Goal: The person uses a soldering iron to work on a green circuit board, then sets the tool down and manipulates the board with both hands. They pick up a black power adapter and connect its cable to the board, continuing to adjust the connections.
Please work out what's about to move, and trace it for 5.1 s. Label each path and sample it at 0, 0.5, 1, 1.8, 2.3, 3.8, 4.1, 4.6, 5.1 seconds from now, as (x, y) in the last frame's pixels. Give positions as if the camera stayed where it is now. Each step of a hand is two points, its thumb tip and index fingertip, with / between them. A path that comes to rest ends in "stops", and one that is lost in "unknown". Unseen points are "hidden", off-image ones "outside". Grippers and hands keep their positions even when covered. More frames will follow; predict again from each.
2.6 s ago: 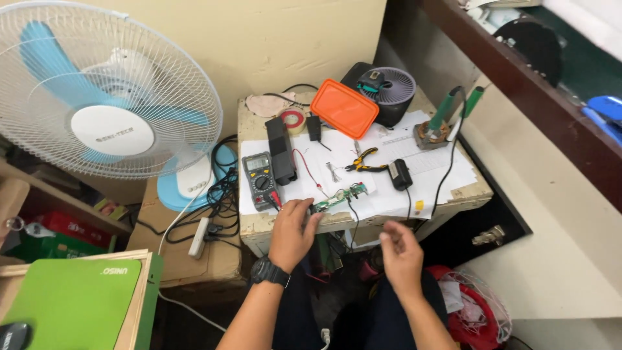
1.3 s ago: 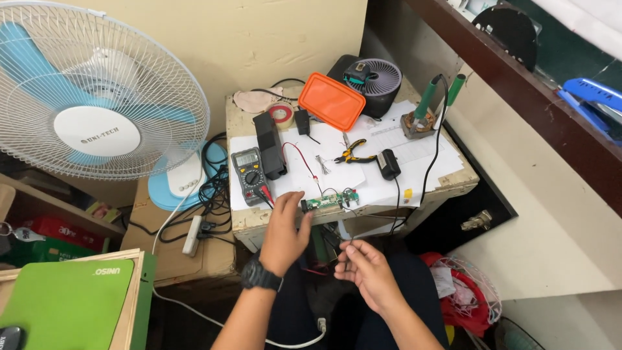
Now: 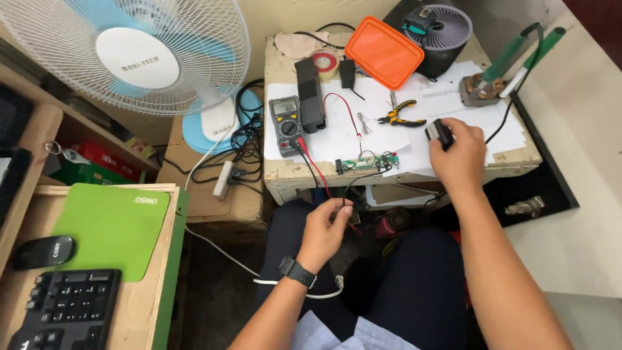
black power adapter: (440, 134) (512, 231) (427, 238) (351, 243) (238, 208) (275, 208) (315, 194) (332, 169) (331, 166)
left hand: (347, 209)/(352, 205) (342, 208)/(346, 205) (355, 243)/(356, 219) (321, 219)/(346, 211) (213, 209)/(207, 196) (273, 224)/(290, 211) (340, 205)/(336, 203) (343, 182)/(331, 165) (344, 177)/(328, 163)
right hand: (437, 141)/(446, 120) (551, 253)/(539, 199) unknown

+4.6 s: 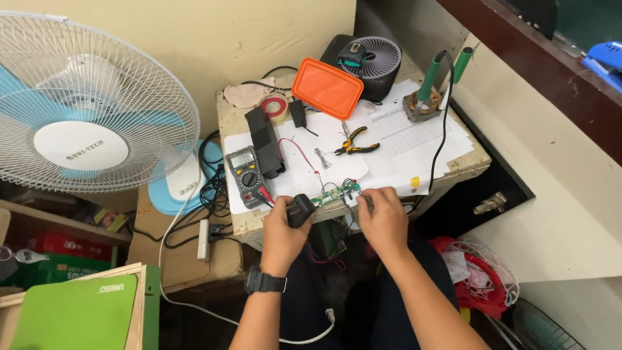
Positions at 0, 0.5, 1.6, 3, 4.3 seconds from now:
black power adapter: (299, 209) (298, 207) (192, 275) (216, 248) (214, 263)
left hand: (313, 219)/(298, 205) (313, 215)/(295, 203) (217, 285)/(197, 268) (206, 247)/(207, 248) (273, 254)/(268, 257)
right hand: (360, 199)/(364, 196) (361, 193)/(365, 196) (194, 277)/(195, 251) (214, 251)/(226, 242) (337, 286)/(332, 282)

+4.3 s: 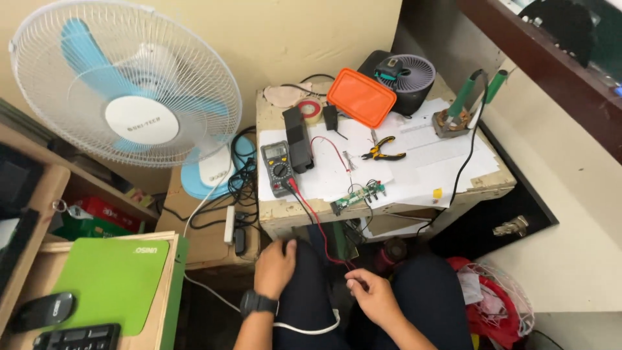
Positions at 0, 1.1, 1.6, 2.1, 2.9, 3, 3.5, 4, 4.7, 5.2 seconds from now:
left hand: (293, 242)/(288, 246) (340, 219)/(333, 203) (341, 220)/(333, 204) (343, 219)/(334, 205) (342, 219)/(333, 205) (342, 220)/(333, 205) (342, 221)/(334, 206) (342, 220)/(334, 205) (339, 220)/(331, 204) (337, 214)/(331, 207)
right hand: (350, 283)/(345, 279) (381, 244)/(377, 237) (389, 193)/(390, 194) (387, 193)/(388, 195) (386, 194)/(389, 195) (386, 194)/(389, 196) (387, 193)/(390, 197) (386, 193)/(390, 198) (387, 188)/(390, 192) (383, 182)/(384, 183)

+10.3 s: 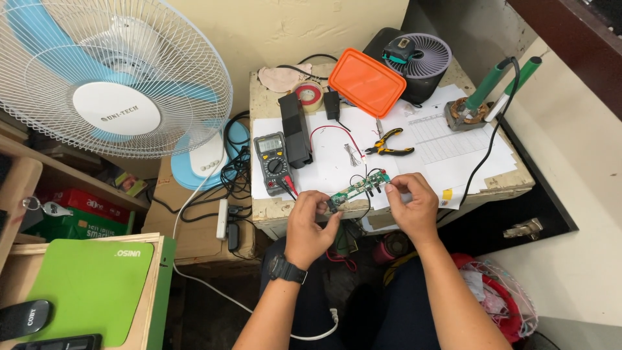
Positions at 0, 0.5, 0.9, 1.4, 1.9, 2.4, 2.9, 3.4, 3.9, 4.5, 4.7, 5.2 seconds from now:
green circuit board: (359, 189) (358, 190) (358, 190) (358, 190) (357, 190) (371, 186) (377, 190) (392, 182) (400, 180) (395, 177) (395, 183) (392, 183)
left hand: (339, 213)/(328, 199) (339, 213)/(328, 199) (337, 213)/(327, 199) (337, 213)/(327, 200) (336, 214)/(327, 202) (360, 221)/(344, 211) (374, 224)/(362, 221) (386, 232)/(384, 220) (377, 178)/(396, 159) (362, 193)/(365, 188) (367, 197)/(371, 190) (365, 197)/(370, 191)
right hand: (388, 185)/(391, 186) (388, 186)/(391, 188) (388, 187)/(391, 188) (388, 187)/(392, 188) (388, 187)/(391, 189) (416, 181)/(419, 170) (380, 226)/(378, 218) (396, 220)/(398, 212) (415, 212)/(416, 202) (427, 199)/(418, 190) (428, 201)/(418, 196) (422, 202)/(420, 200)

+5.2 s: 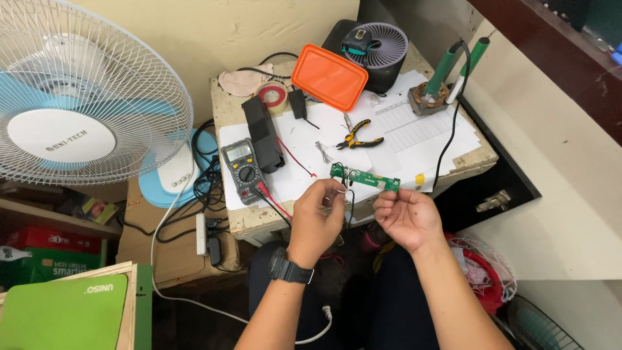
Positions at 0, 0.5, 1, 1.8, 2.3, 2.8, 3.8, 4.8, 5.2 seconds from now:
green circuit board: (365, 178) (363, 171) (358, 172) (356, 173) stops
left hand: (339, 198)/(343, 191) (329, 186)/(329, 182) (331, 188)/(332, 182) (330, 188)/(331, 182) (328, 188)/(330, 182) (326, 188)/(329, 182) (326, 190)/(328, 183) (324, 192)/(326, 187) (324, 192)/(325, 188)
right hand: (396, 192)/(394, 191) (399, 174)/(391, 171) (396, 173)/(385, 168) (393, 177)/(392, 172) (388, 180)/(388, 175) stops

